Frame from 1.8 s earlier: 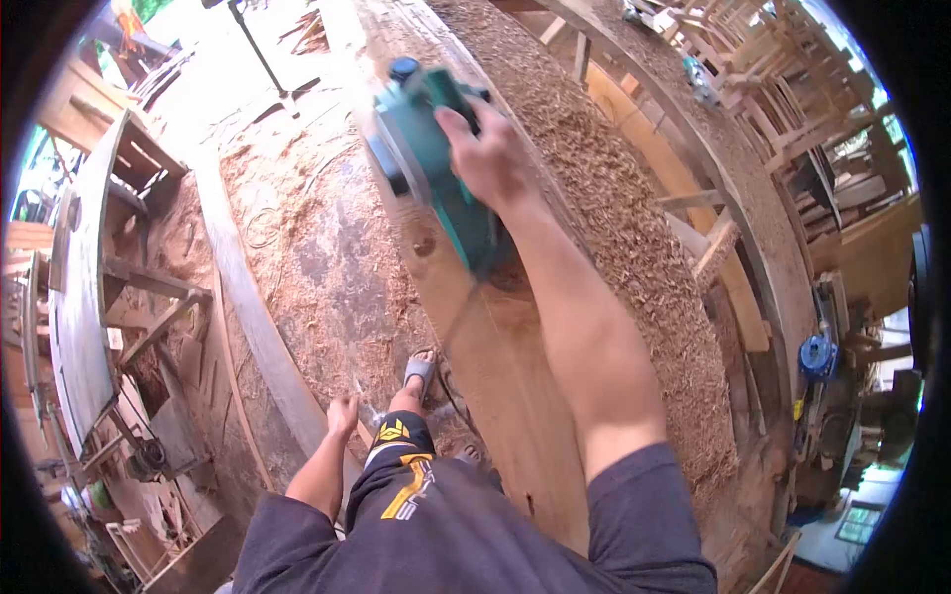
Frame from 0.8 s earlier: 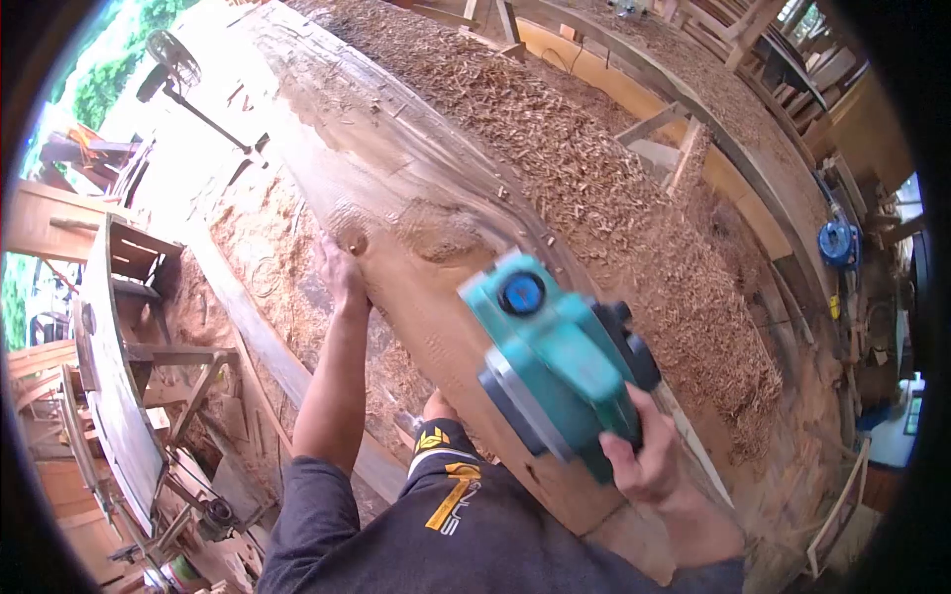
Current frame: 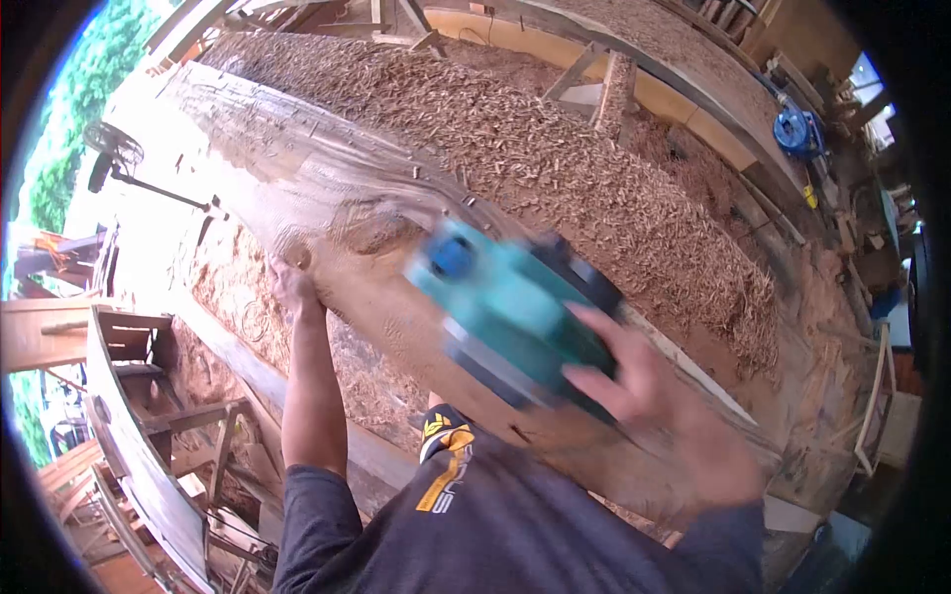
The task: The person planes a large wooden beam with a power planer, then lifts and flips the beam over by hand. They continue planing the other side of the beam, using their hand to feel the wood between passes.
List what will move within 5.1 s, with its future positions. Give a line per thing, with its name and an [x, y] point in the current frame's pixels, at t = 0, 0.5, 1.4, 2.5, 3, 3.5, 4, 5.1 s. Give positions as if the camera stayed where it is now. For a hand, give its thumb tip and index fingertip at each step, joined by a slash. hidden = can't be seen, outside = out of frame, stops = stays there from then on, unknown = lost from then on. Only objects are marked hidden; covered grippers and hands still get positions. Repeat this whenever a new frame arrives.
teal electric power planer: [513, 316] [592, 373] [319, 250] [369, 243] [411, 321] [444, 372] [392, 253] [447, 351]
left hand: [277, 254]/[273, 249] [275, 260]/[282, 249] [279, 220]/[265, 202] [315, 193]/[297, 171] [319, 188]/[298, 166] [319, 190]/[298, 167] [320, 190]/[299, 167] [322, 199]/[305, 173]
right hand: [571, 375]/[564, 306] [628, 442]/[641, 412] [312, 221]/[332, 245] [362, 274]/[406, 219] [406, 389]/[447, 336] [440, 466]/[475, 418] [390, 310]/[432, 267] [457, 421]/[496, 369]

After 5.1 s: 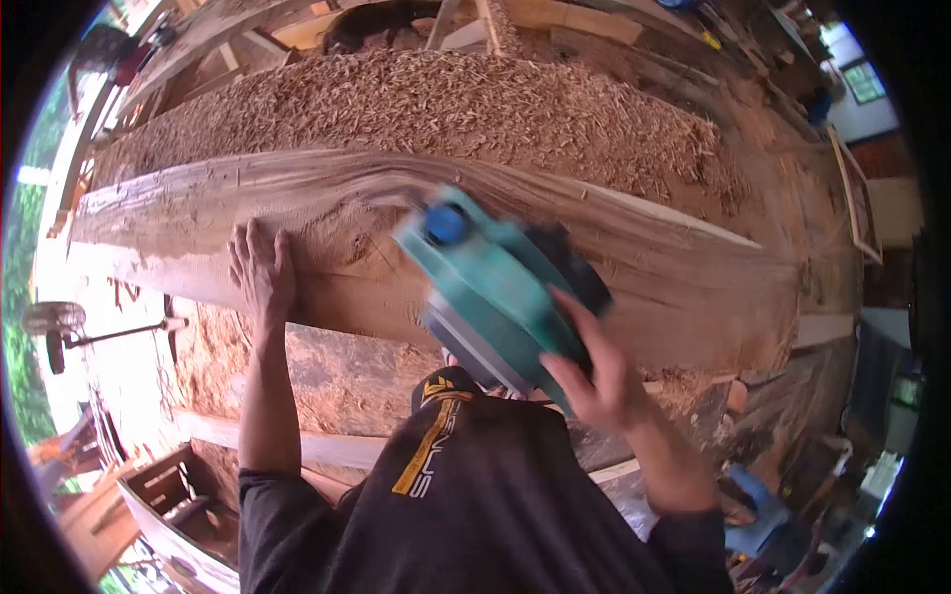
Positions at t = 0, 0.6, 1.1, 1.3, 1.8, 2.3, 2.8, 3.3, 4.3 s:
teal electric power planer: [502, 294] [522, 259] [623, 368] [609, 353] [543, 284] [558, 299] [614, 353] [566, 291] [663, 342]
left hand: [281, 237]/[251, 221] [489, 162]/[459, 160] [356, 258]/[310, 244] [353, 255]/[308, 242] unknown
right hand: [547, 354]/[557, 286] [561, 281]/[556, 230] [674, 435]/[670, 393] [667, 421]/[664, 372] [588, 308]/[582, 250] [611, 352]/[610, 297] [667, 417]/[660, 371] [614, 337]/[610, 285] [690, 397]/[693, 356]

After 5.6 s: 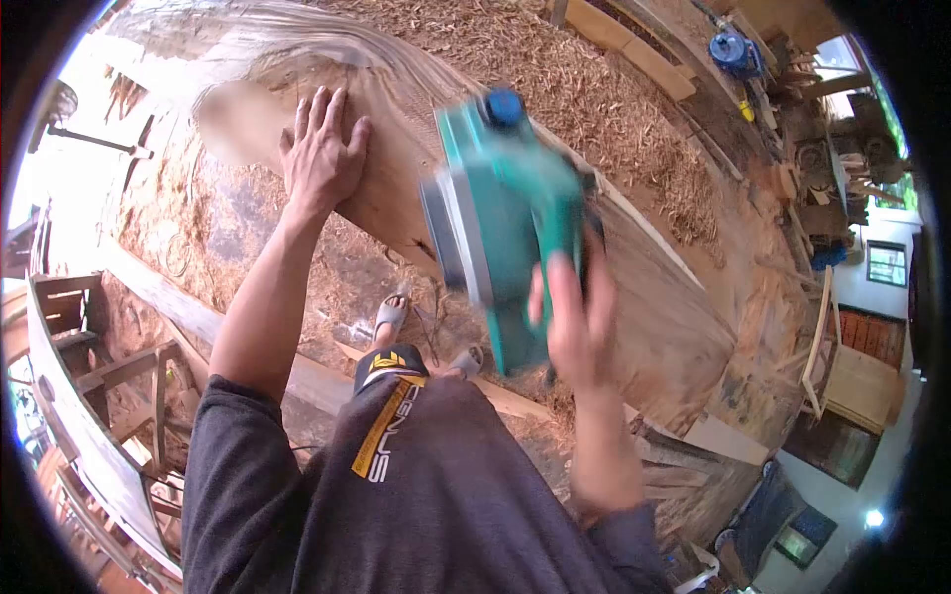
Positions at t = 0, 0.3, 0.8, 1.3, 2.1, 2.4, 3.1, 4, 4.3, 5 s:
teal electric power planer: [508, 215] [540, 334] [495, 131] [545, 314] [502, 271] [472, 96] [533, 292] [497, 261] [493, 105] [616, 277]
left hand: [362, 121]/[337, 88] [362, 122]/[335, 90] [361, 121]/[335, 90] [355, 121]/[332, 92] [339, 105]/[323, 78] [340, 104]/[322, 76] [348, 104]/[320, 75] [336, 101]/[319, 79] [335, 100]/[320, 77] [410, 129]/[375, 94]
right hand: [553, 259]/[553, 217] [576, 438]/[578, 396] [517, 106]/[514, 96] [552, 396]/[559, 371] [522, 360]/[517, 333] [484, 98]/[481, 106] [546, 395]/[549, 368] [489, 356]/[512, 318] [474, 91]/[489, 77] [623, 314]/[629, 294]

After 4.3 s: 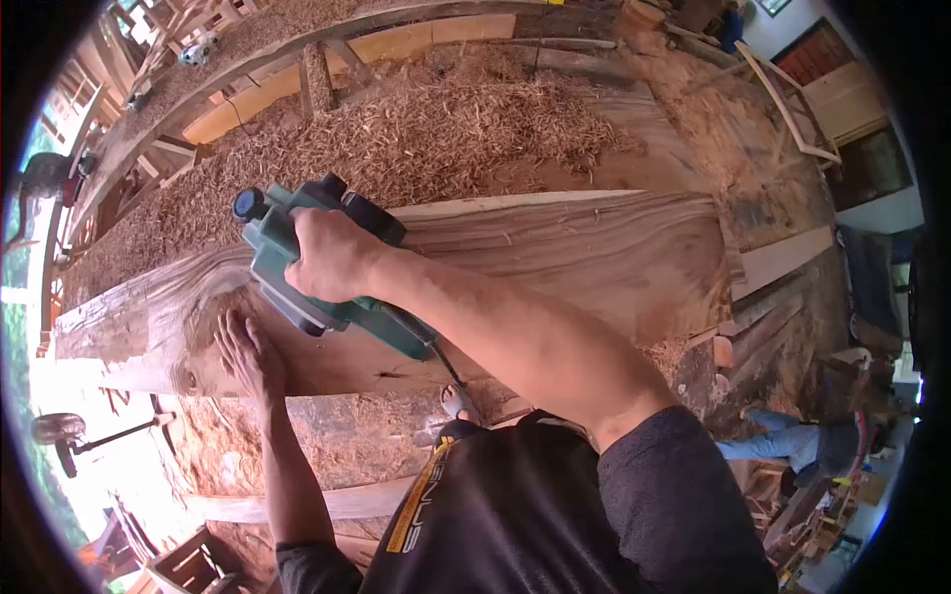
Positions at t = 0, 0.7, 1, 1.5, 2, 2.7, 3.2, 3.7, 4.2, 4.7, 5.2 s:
teal electric power planer: [324, 260] [508, 302] [448, 251] [555, 330] [524, 320] [444, 269] [578, 352] [444, 256] [564, 340] [461, 279] [357, 246]
left hand: [250, 322]/[229, 311] [308, 303]/[268, 297] [314, 301]/[274, 293] stops
right hand: [301, 269]/[305, 242] [534, 328]/[533, 302] [468, 249]/[454, 215] [620, 379]/[607, 323] [585, 352]/[568, 297] [465, 262]/[452, 216] [650, 410]/[642, 364] [457, 235]/[440, 202] [633, 404]/[623, 357] [500, 322]/[494, 264] [341, 251]/[360, 235]

